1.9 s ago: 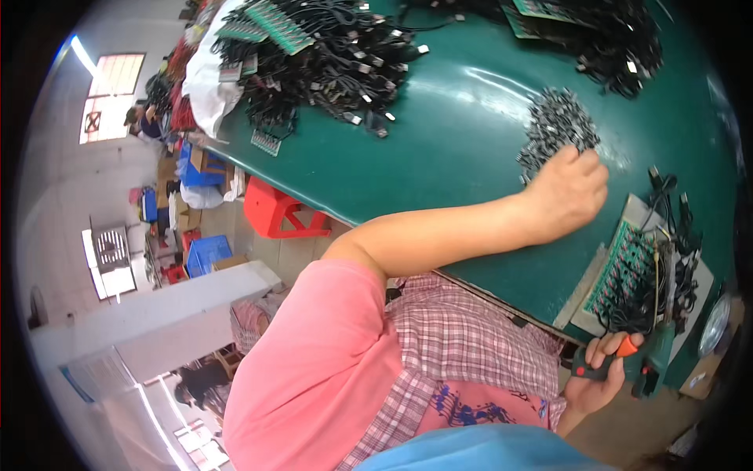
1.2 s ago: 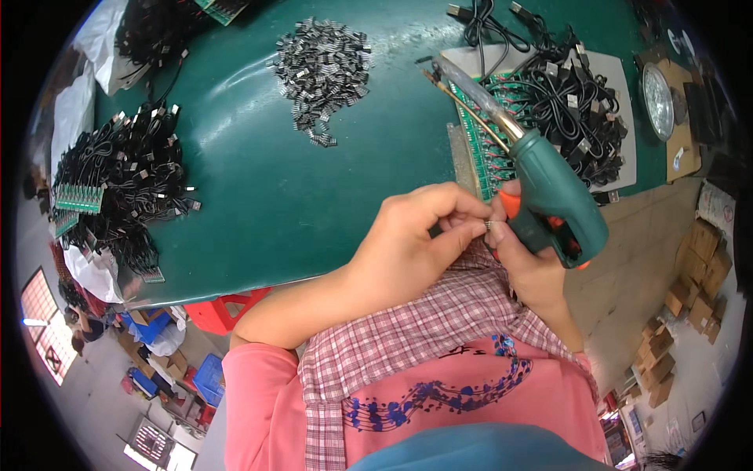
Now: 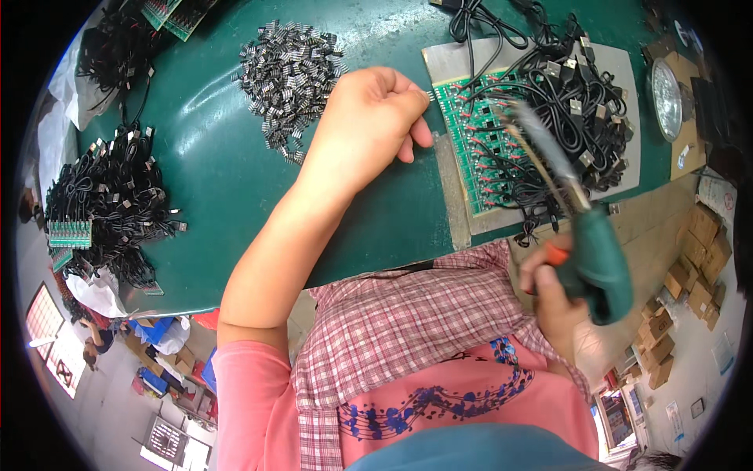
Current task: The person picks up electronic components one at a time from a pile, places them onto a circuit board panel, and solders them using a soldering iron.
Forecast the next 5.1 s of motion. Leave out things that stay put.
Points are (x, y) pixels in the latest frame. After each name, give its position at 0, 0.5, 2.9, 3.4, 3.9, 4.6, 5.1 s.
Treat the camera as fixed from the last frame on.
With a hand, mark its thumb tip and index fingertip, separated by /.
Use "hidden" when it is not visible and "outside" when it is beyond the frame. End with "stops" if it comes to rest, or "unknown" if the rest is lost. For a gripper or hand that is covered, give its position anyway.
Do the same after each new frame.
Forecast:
green soldering gun: (591, 230) (552, 206) (536, 215) (537, 209) (537, 207) (574, 205) (570, 182)
right hand: (542, 275)/(551, 248) (513, 252)/(513, 241) (504, 265)/(501, 256) (503, 256)/(501, 246) (504, 254)/(509, 231) (523, 252)/(538, 219) (531, 232)/(536, 201)

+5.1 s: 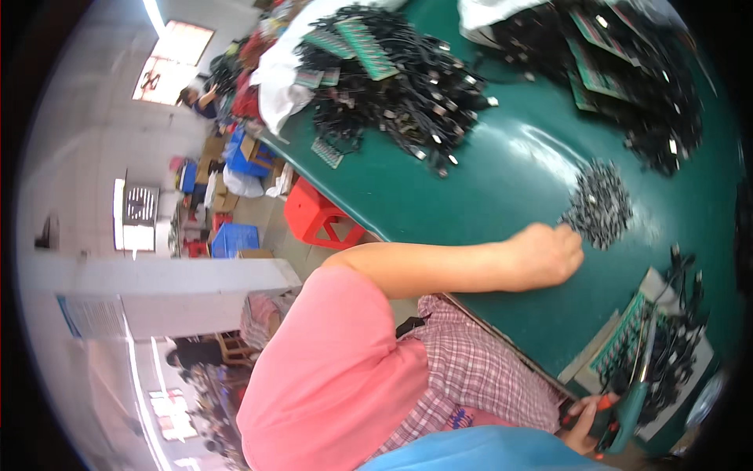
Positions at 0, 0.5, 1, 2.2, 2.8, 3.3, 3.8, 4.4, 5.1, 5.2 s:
green soldering gun: (635, 394) (660, 362) (653, 357) (609, 399) (602, 397) (597, 397) (597, 403) (592, 403) (614, 404) (619, 401)
small black multi-pin component: hidden (613, 363) hidden (632, 300) stops
left hand: (557, 266)/(561, 258) (602, 373)/(602, 367) (599, 369)/(597, 361) (630, 297)/(621, 301) (627, 296)/(619, 302) (631, 296)/(622, 302) (629, 295)/(621, 301) (622, 284)/(613, 288) (545, 248)/(551, 242) (545, 248)/(551, 242)
right hand: (595, 404)/(611, 391) (612, 375)/(634, 362) (602, 373)/(624, 360) (573, 407)/(582, 400) (567, 410)/(576, 397) (567, 409)/(573, 402) (571, 406)/(571, 410) (554, 412)/(568, 400) (577, 409)/(582, 403) (579, 407)/(587, 399)

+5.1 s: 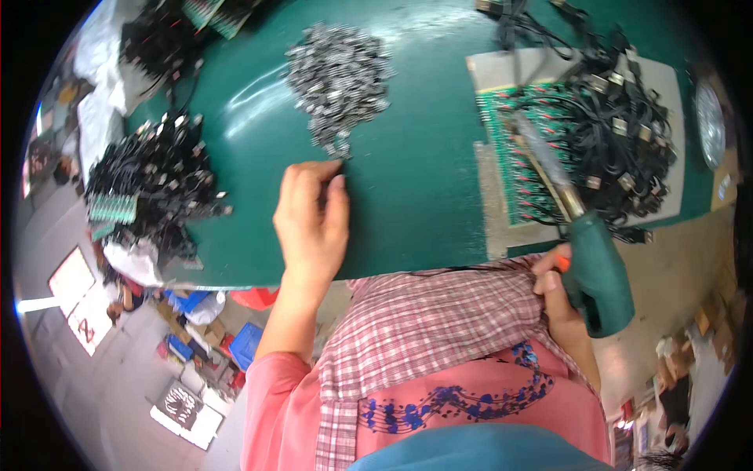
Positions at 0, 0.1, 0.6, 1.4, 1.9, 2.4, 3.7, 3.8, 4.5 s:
green soldering gun: (587, 233) (590, 227) (582, 231) (543, 163) (521, 170) (585, 243) (567, 242) (566, 242) (576, 246)
small black multi-pin component: hidden hidden hidden (494, 238) (497, 240) (489, 127) stops
left hand: (336, 178)/(336, 167) (337, 177)/(336, 166) (346, 164)/(348, 153) (483, 232)/(485, 224) (482, 236)/(481, 234) (485, 125)/(481, 137) (479, 130)/(478, 138) (480, 130)/(478, 138) (485, 123)/(480, 134)
right hand: (542, 275)/(543, 264) (543, 273)/(545, 257) (541, 274)/(540, 265) (499, 249)/(508, 229) (507, 252)/(516, 219) (544, 280)/(542, 259) (539, 274)/(542, 269) (540, 274)/(542, 270) (538, 284)/(535, 272)

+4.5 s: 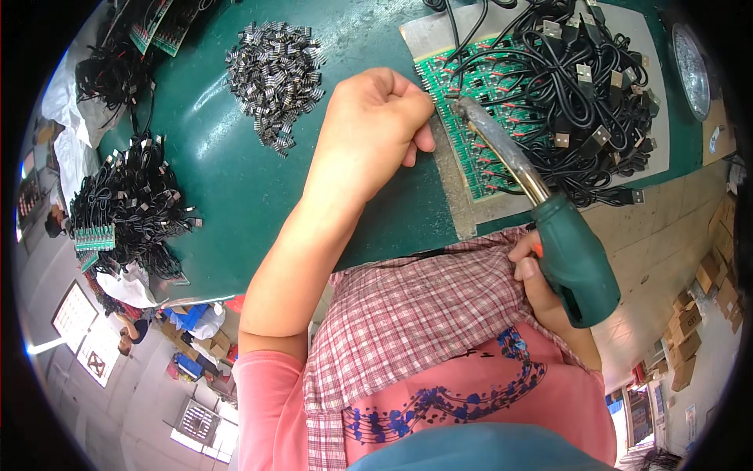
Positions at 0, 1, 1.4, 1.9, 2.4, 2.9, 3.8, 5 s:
green soldering gun: (557, 218) (555, 215) (552, 214) (565, 216) (565, 204) (570, 193) (561, 157) (549, 220)
small black multi-pin component: hidden hidden hidden hidden (261, 148) (410, 194) (441, 166) (437, 111)
left hand: (429, 95)/(427, 109) (362, 98)/(366, 99) (280, 160)/(271, 150) (281, 151)/(275, 143) (260, 157)/(254, 156) (391, 195)/(401, 195) (434, 173)/(436, 175) (430, 114)/(431, 124)
right hand: (518, 265)/(513, 252) (522, 257)/(519, 244) (520, 252)/(523, 246) (524, 263)/(522, 252) (521, 254)/(518, 245) (518, 252)/(516, 229) (508, 241)/(510, 214) (522, 255)/(524, 250)

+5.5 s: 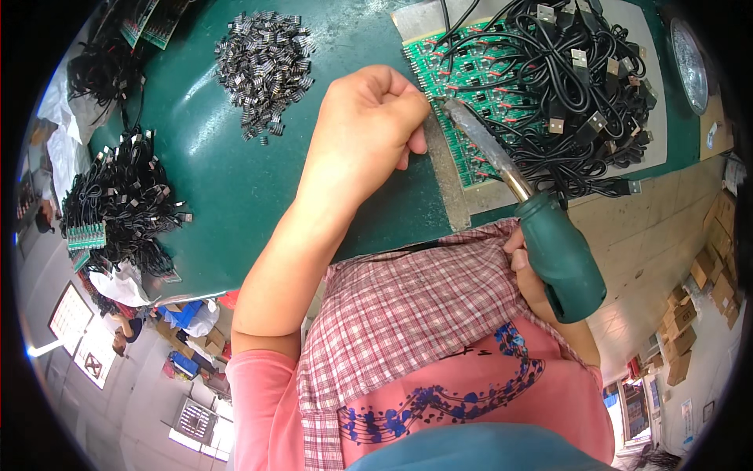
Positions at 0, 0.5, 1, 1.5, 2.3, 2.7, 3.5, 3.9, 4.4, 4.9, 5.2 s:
green soldering gun: (541, 215) (552, 210) (551, 218) (564, 215) (521, 141) (494, 139) (565, 222) (563, 216) (555, 215) (553, 220) (554, 222)
small black multi-pin component: hidden hidden hidden hidden (464, 214) (467, 229) (439, 110) stops
left hand: (420, 102)/(421, 111) (421, 101)/(420, 112) (255, 127)/(251, 118) (248, 145)/(243, 138) (446, 218)/(448, 213) (449, 242)/(447, 236) (434, 109)/(431, 125) unknown
right hand: (514, 246)/(519, 241) (515, 252)/(517, 246) (518, 254)/(520, 249) (515, 253)/(519, 247) (478, 232)/(483, 191) (471, 236)/(473, 208) (519, 263)/(520, 257) (519, 260)/(520, 255) (517, 257)/(517, 253) (514, 259)/(512, 256) (516, 264)/(514, 258)

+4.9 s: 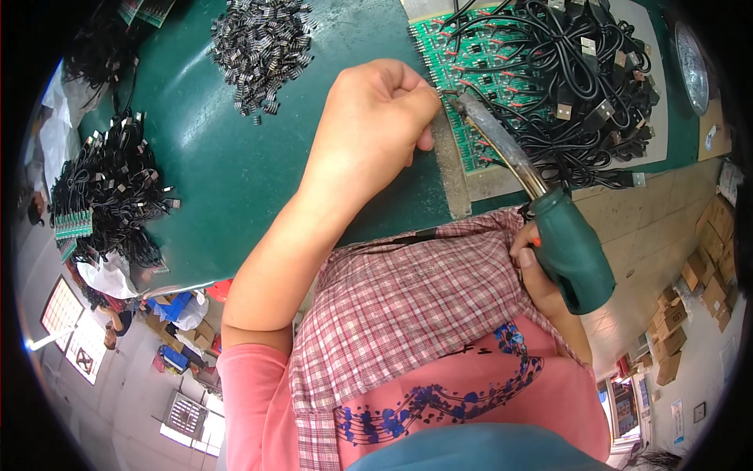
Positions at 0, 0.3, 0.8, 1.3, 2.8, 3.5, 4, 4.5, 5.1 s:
green soldering gun: (554, 211) (555, 213) (548, 221) (691, 237) (566, 214) (571, 225) hidden hidden (667, 213)
small black multi-pin component: hidden hidden hidden hidden (248, 110) (289, 101) (324, 96) (333, 102) (345, 110)
left hand: (435, 90)/(431, 107) (430, 94)/(429, 110) (435, 90)/(431, 107) (403, 91)/(404, 104) (245, 118)/(242, 111) (262, 121)/(264, 116) (321, 108)/(326, 102) (286, 116)/(288, 113) (335, 115)/(337, 109)
right hand: (514, 250)/(512, 246) (516, 255)/(514, 249) (515, 254)/(519, 251) (624, 245)/(634, 219) (525, 253)/(525, 237) (526, 262)/(528, 253) (691, 144)/(693, 127) (697, 141)/(704, 134) (611, 256)/(623, 208)

